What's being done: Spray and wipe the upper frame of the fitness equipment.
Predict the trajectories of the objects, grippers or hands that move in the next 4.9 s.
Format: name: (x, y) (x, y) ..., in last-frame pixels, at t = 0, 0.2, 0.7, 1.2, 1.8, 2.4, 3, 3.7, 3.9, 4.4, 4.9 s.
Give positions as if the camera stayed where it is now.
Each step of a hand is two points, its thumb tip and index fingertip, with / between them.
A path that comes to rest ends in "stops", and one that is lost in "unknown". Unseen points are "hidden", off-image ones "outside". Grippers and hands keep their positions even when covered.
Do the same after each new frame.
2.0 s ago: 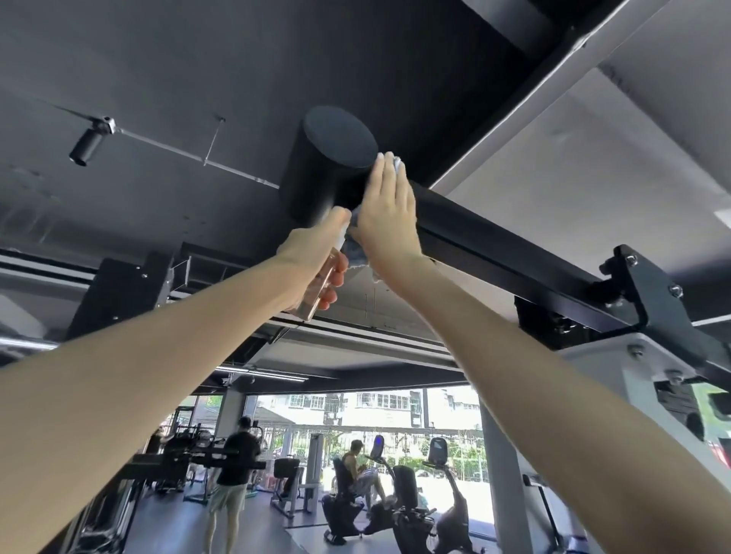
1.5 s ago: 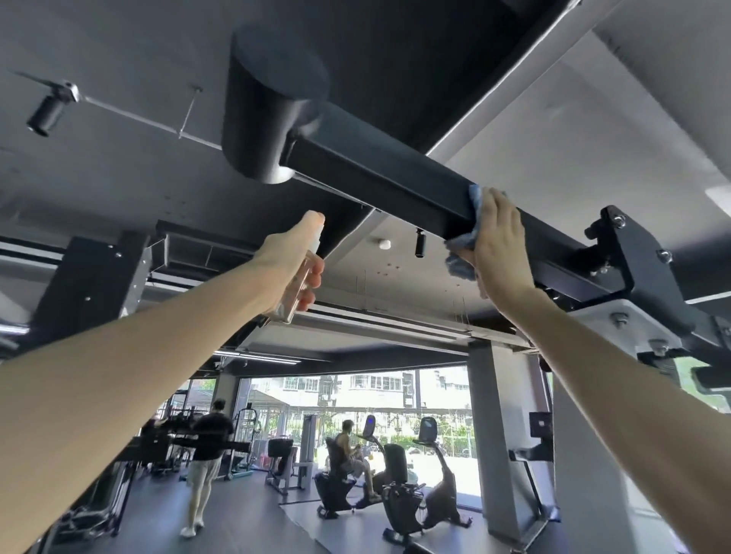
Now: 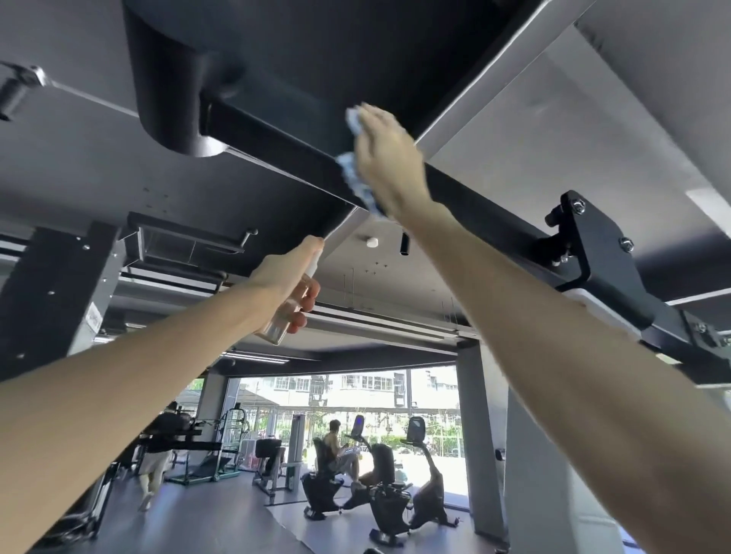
small clear spray bottle: (288, 308) (307, 315) (356, 326) (445, 338) (430, 354) (416, 387) (449, 410) (488, 407) (489, 396) (472, 418) (463, 459)
blue cleaning cloth: (355, 169) (365, 176) (472, 243) (584, 298) (602, 307) (595, 338) (570, 380) (601, 349) (629, 350) (616, 378) (572, 468)
left hand: (325, 244)/(318, 296) (342, 250)/(336, 299) (391, 257)/(389, 304) (475, 267)/(476, 318) (456, 282)/(458, 333) (437, 312)/(442, 362) (467, 332)/(472, 387) (513, 324)/(521, 380) (513, 310)/(519, 372) (502, 334)/(505, 396) (495, 371)/(498, 435)
right hand: (366, 127)/(357, 119) (372, 147)/(363, 120) (480, 215)/(469, 197) (598, 256)/(586, 250) (542, 328)/(523, 318) (553, 317)/(531, 310) (577, 355)/(560, 370) (606, 310)/(595, 310) (657, 329)/(637, 329) (630, 345)/(618, 335) (574, 437)/(556, 412)

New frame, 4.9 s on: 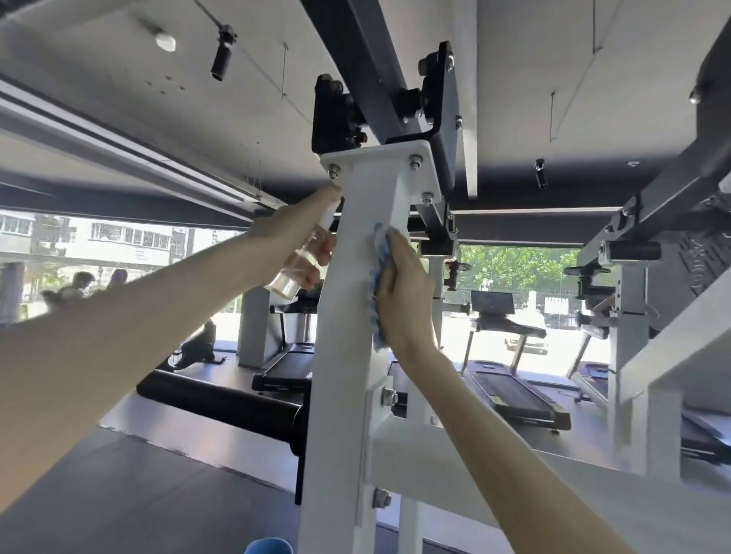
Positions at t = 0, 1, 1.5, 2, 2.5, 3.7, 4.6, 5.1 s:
small clear spray bottle: (297, 267) (193, 397) (269, 426) (381, 449) (560, 495) outside outside outside
blue cleaning cloth: (379, 280) (370, 402) (426, 432) (588, 499) outside outside outside outside
left hand: (348, 191)/(335, 248) (247, 306)/(235, 372) (320, 338)/(308, 400) (429, 356)/(417, 423) (606, 386)/(603, 470) outside outside outside
right hand: (391, 256)/(379, 240) (328, 418)/(302, 419) (409, 434)/(413, 416) (515, 452)/(513, 462) outside outside outside outside

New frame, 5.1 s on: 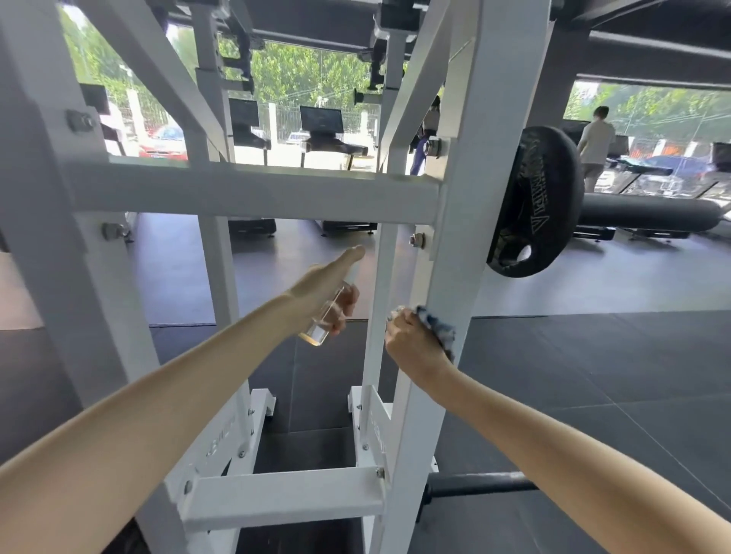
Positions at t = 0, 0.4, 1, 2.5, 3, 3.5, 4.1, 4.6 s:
small clear spray bottle: (327, 316) (341, 271) outside outside outside outside outside outside
blue cleaning cloth: (435, 329) (451, 291) outside hidden hidden outside hidden hidden
left hand: (370, 250)/(355, 299) (382, 189)/(372, 253) outside outside outside outside unknown
right hand: (407, 351)/(405, 342) (398, 298)/(382, 304) outside unknown

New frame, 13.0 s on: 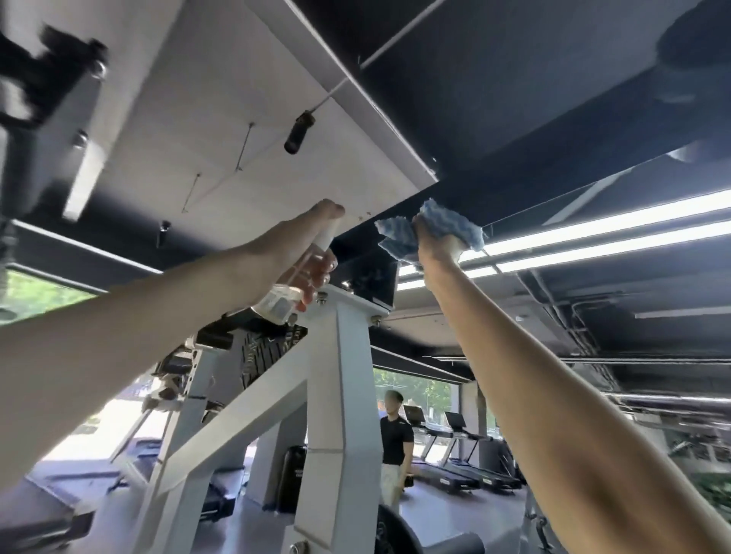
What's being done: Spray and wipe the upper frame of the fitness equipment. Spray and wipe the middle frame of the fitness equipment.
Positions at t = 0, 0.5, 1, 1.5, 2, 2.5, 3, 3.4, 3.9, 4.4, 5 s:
small clear spray bottle: hidden hidden (231, 329) (222, 339) (231, 349) (249, 369) (235, 477) outside outside hidden hidden
blue cleaning cloth: hidden (362, 308) (312, 332) (337, 308) (341, 316) (346, 325) (343, 422) (264, 490) outside outside hidden

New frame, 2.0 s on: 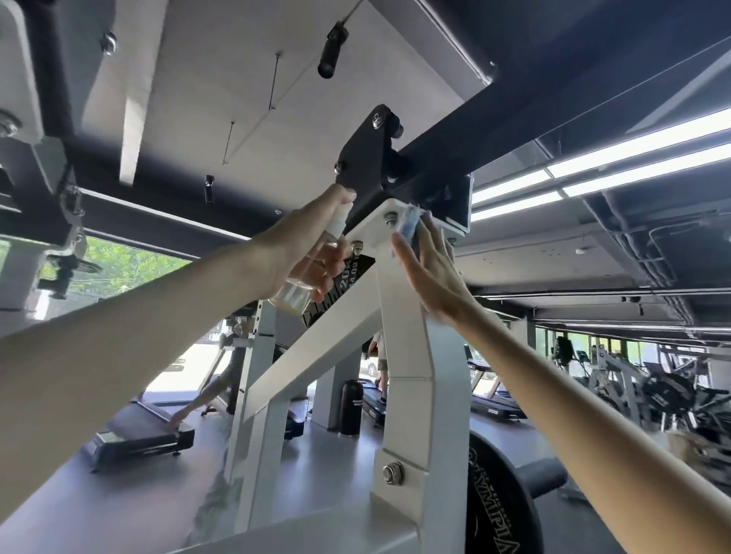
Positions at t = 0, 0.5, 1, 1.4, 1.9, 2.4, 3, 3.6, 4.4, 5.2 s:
small clear spray bottle: (308, 273) (330, 295) (334, 404) (310, 535) outside hidden hidden hidden hidden hidden
blue cleaning cloth: (418, 238) (424, 248) (432, 351) (358, 416) (357, 526) outside hidden hidden hidden hidden
left hand: (355, 185)/(350, 226) (373, 215)/(367, 256) (368, 315)/(372, 379) (349, 399)/(352, 487) (171, 514)/outside unknown

